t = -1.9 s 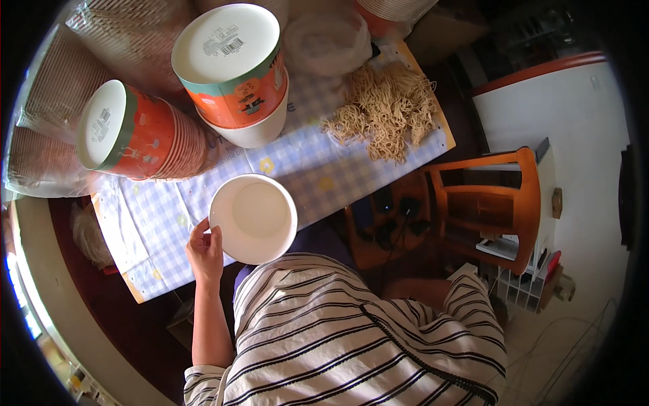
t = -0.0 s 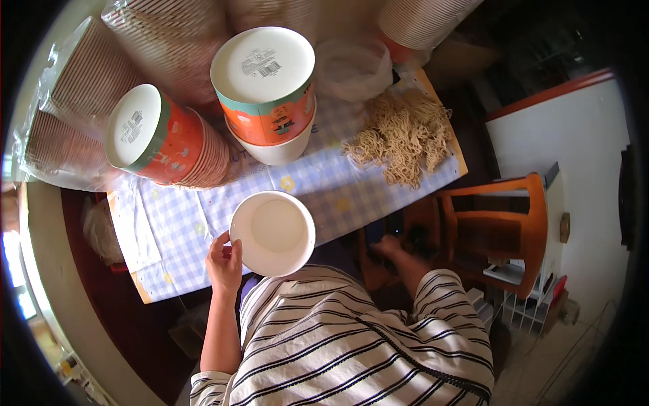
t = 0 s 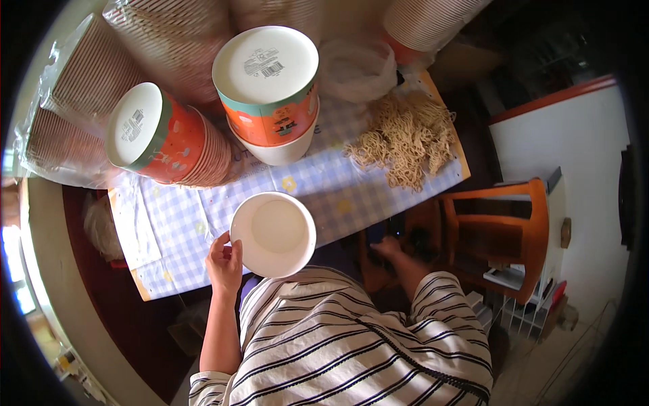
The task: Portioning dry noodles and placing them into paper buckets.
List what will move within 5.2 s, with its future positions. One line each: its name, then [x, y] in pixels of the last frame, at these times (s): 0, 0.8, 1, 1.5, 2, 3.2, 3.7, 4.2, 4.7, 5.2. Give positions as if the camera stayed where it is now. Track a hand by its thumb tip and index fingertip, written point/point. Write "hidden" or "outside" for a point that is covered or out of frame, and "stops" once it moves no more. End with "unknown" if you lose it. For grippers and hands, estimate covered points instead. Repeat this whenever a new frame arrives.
open paper bucket: [273, 234] [273, 237] [272, 237] [271, 236] [272, 237] [274, 233] [270, 228] [263, 224] [263, 219] [262, 217]
left hand: [237, 242]/[231, 234] [234, 261]/[229, 253] [233, 263]/[228, 254] [232, 261]/[226, 253] [231, 260]/[222, 251] [241, 248]/[232, 236] [243, 239]/[234, 225] [234, 211]/[231, 198] [238, 211]/[234, 204] [238, 231]/[232, 224]
right hand: [369, 246]/[380, 244] [366, 238]/[379, 222] [363, 237]/[377, 222] [359, 235]/[373, 225] [361, 235]/[375, 231] [348, 256]/[349, 254] [336, 205]/[338, 204] [286, 185]/[285, 176] [288, 114]/[285, 83] [366, 118]/[374, 119]

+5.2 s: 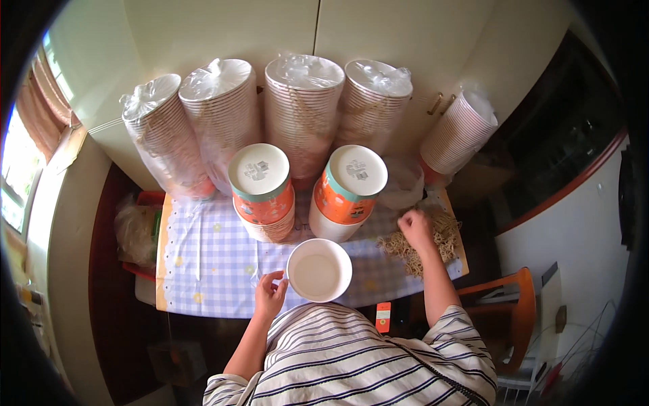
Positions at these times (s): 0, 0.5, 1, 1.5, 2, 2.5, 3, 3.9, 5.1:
single beige noodle-like string: hidden hidden hidden [429, 210] [411, 225] [384, 264] [371, 275] [357, 296] [344, 293]
left hand: [285, 281]/[282, 274] [280, 288]/[279, 282] [288, 290]/[288, 283] [322, 281]/[324, 274] [364, 278]/[363, 263] [372, 296]/[377, 289] [369, 296]/[370, 302] [349, 298]/[359, 299] [342, 299]/[340, 296]
right hand: [399, 219]/[404, 221] [377, 242]/[379, 236] [394, 222]/[396, 222] [447, 189]/[444, 197] [433, 211]/[426, 221] [413, 231]/[408, 239] [403, 249]/[406, 240] [364, 294]/[361, 292] [349, 295]/[349, 292]

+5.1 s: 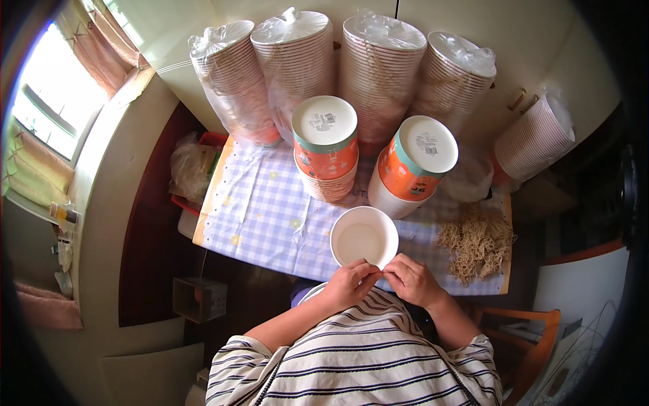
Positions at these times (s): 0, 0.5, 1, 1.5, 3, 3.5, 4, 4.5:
open paper bucket: [363, 239] [363, 239] [360, 243] [362, 244] [387, 236] stops
single beige noodle-like string: [381, 271] [369, 268] [344, 228] [337, 228] [348, 268] [355, 268] stops
left hand: [377, 277]/[377, 274] [364, 273]/[366, 268] [331, 229]/[331, 219] [328, 231]/[333, 224] [330, 250]/[336, 253] [348, 270]/[352, 272] [348, 271]/[350, 272] [351, 279]/[351, 275]
right hand: [386, 275]/[387, 271] [374, 271]/[375, 266] [353, 230]/[354, 230] [345, 226]/[347, 227] [353, 278]/[349, 276] [355, 281]/[353, 278] [354, 276]/[356, 277] [354, 273]/[354, 272]

